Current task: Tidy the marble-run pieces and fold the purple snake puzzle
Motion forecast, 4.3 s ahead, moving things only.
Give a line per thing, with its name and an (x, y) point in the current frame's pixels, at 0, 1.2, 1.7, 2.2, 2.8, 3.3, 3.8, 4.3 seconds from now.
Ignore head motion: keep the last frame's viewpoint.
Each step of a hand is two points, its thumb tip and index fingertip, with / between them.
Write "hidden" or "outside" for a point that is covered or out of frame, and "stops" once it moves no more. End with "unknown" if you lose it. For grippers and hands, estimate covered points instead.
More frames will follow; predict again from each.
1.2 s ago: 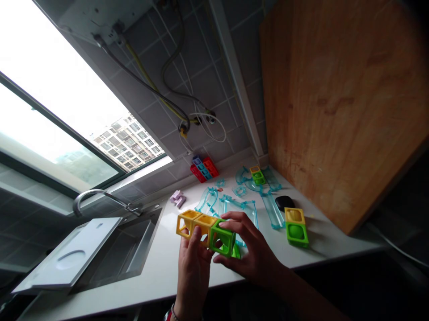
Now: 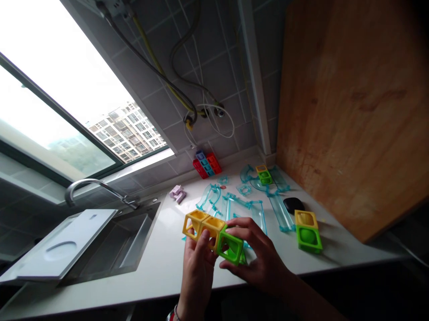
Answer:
yellow double-cube block: (204, 229) (168, 225) (164, 231) (172, 230) (173, 230) (178, 236) (180, 243) (183, 243)
green cube block: (230, 247) (171, 253) (166, 260) (174, 260) (175, 260) (175, 269) (176, 276) (178, 277)
yellow cube block: (306, 219) (298, 221) (299, 216) (307, 220) (310, 215) (237, 225) (201, 232) (203, 232)
green cube block: (309, 239) (300, 239) (309, 234) (314, 238) (317, 237) (245, 246) (199, 247) (202, 248)
left hand: (206, 229)/(204, 218) (158, 225)/(171, 212) (154, 231)/(168, 217) (163, 230)/(176, 217) (164, 230)/(177, 217) (167, 236)/(182, 219) (172, 243)/(185, 223) (175, 246)/(187, 224)
right hand: (224, 267)/(227, 234) (291, 230)/(295, 216) (309, 234)/(301, 212) (304, 230)/(298, 211) (298, 224)/(307, 196) (225, 231)/(229, 205) (185, 239)/(190, 216) (188, 241)/(192, 218)

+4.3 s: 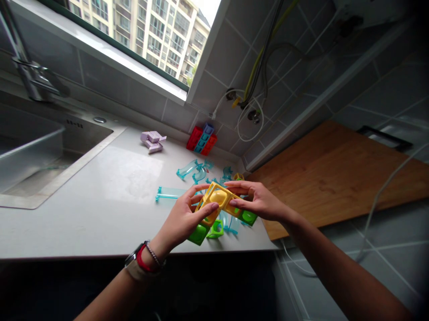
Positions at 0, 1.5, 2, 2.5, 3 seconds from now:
yellow double-cube block: (213, 204) (212, 209) (211, 210) (209, 211) (199, 201)
green cube block: (198, 234) (199, 239) (198, 243) (197, 244) (193, 234)
yellow cube block: (232, 203) (233, 208) (232, 209) (231, 209) (219, 195)
green cube block: (248, 216) (249, 218) (248, 218) (246, 217) (237, 197)
left hand: (219, 204)/(212, 188) (221, 207)/(209, 197) (222, 211)/(210, 200) (224, 212)/(212, 200) (213, 198)/(204, 191)
right hand: (231, 206)/(224, 186) (228, 208)/(223, 194) (229, 209)/(221, 197) (226, 210)/(220, 196) (233, 201)/(230, 183)

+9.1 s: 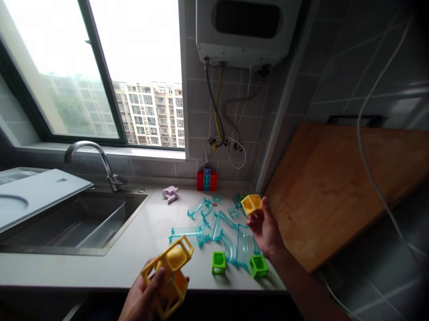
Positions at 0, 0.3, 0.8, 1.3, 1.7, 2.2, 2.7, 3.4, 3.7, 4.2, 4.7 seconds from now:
yellow double-cube block: (164, 285) (179, 229) (181, 224) (196, 230) (196, 232) (196, 232) (189, 231) (193, 242) (185, 230) (189, 223) (194, 230)
yellow cube block: (179, 254) (186, 207) (190, 208) (206, 216) (207, 218) (207, 218) (201, 220) (206, 230) (192, 213) (202, 216) (207, 226)
yellow cube block: (251, 205) (228, 216) (214, 227) (212, 232) (212, 233) (213, 234) (203, 235) (207, 248) (200, 224) (202, 231) hidden
left hand: (166, 264)/(166, 254) (174, 214)/(183, 209) (179, 213)/(183, 211) (194, 220)/(197, 219) (196, 222)/(197, 222) (196, 222)/(197, 222) (192, 218)/(193, 219) (200, 235)/(201, 223) (189, 221)/(187, 216) (196, 227)/(191, 205) (198, 239)/(196, 208)
right hand: (264, 199)/(255, 206) (238, 221)/(233, 223) (218, 223)/(221, 236) (212, 226)/(220, 241) (211, 227)/(221, 243) (211, 229)/(220, 244) (210, 235)/(217, 210) (200, 270)/(207, 218) (227, 226)/(226, 199) (206, 230)/(213, 209) (208, 240)/(207, 220)

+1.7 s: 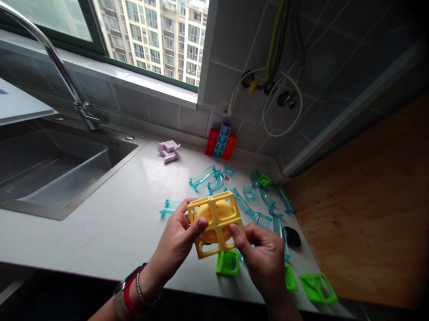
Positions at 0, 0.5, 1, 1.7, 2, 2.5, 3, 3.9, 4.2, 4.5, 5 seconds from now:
yellow double-cube block: (204, 228) (204, 228) (193, 225) (199, 253) (185, 225) (194, 214) (203, 235) (212, 240) (216, 242) (220, 250) (251, 157)
yellow cube block: (225, 207) (225, 206) (217, 210) (227, 234) (202, 196) (222, 207) (237, 236) (235, 238) (232, 239) (235, 246) (262, 154)
yellow cube block: (231, 235) (230, 234) (218, 240) (227, 274) (215, 222) (219, 236) hidden hidden hidden hidden (258, 165)
left hand: (210, 218)/(205, 208) (210, 217)/(205, 208) (201, 206)/(200, 202) (215, 250)/(212, 211) (196, 214)/(192, 196) (211, 235)/(201, 181) (215, 266)/(216, 196) (225, 264)/(220, 204) (225, 264)/(222, 197) (237, 283)/(222, 197) (206, 240)/(205, 197)
right hand: (232, 227)/(244, 254) (230, 227)/(240, 252) (235, 251)/(247, 200) (207, 310)/(234, 217) (302, 271)/(274, 186) (226, 235)/(241, 196) (229, 258)/(232, 220) (242, 257)/(222, 215) (239, 260)/(216, 219) (246, 266)/(217, 220) (261, 167)/(256, 148)

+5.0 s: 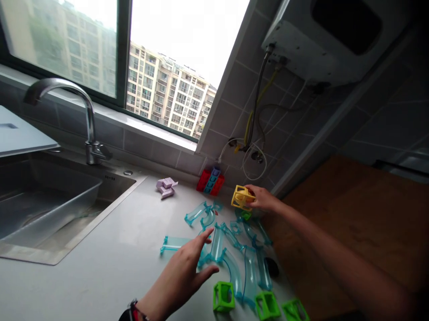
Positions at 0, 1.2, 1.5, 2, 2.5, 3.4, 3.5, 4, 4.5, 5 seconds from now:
yellow double-cube block: (239, 197) (224, 191) stops
yellow cube block: (246, 194) (229, 190) stops
yellow cube block: (245, 203) hidden hidden (227, 194) stops
green cube block: (223, 297) (223, 297) (223, 297) (223, 297) (223, 297) (223, 297) (224, 284) (224, 282) (219, 264) (193, 274)
left hand: (213, 269)/(213, 229) (201, 239)/(205, 236) (201, 239)/(205, 238) (202, 243)/(204, 243) (205, 264)/(205, 263) (229, 300)/(243, 284) (229, 295)/(244, 282) (226, 293)/(249, 284) (222, 274)/(244, 260) (201, 288)/(213, 256)

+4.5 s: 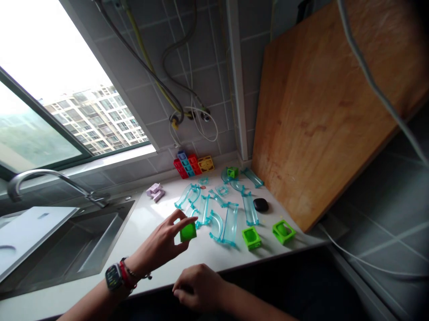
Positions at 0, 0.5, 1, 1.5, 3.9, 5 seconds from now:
green cube block: (188, 232) (167, 248) (173, 257) (174, 264) (190, 242) (192, 241)
green cube block: (232, 172) (232, 172) (232, 172) (232, 172) hidden (223, 167)
left hand: (183, 239)/(199, 221) (166, 256)/(167, 232) (168, 268)/(162, 247) (170, 277)/(165, 253) unknown
right hand: (176, 297)/(172, 295) (178, 282)/(175, 276) (178, 281)/(183, 251) (180, 284)/(176, 274) (189, 247)/(177, 243) (189, 255)/(184, 251)

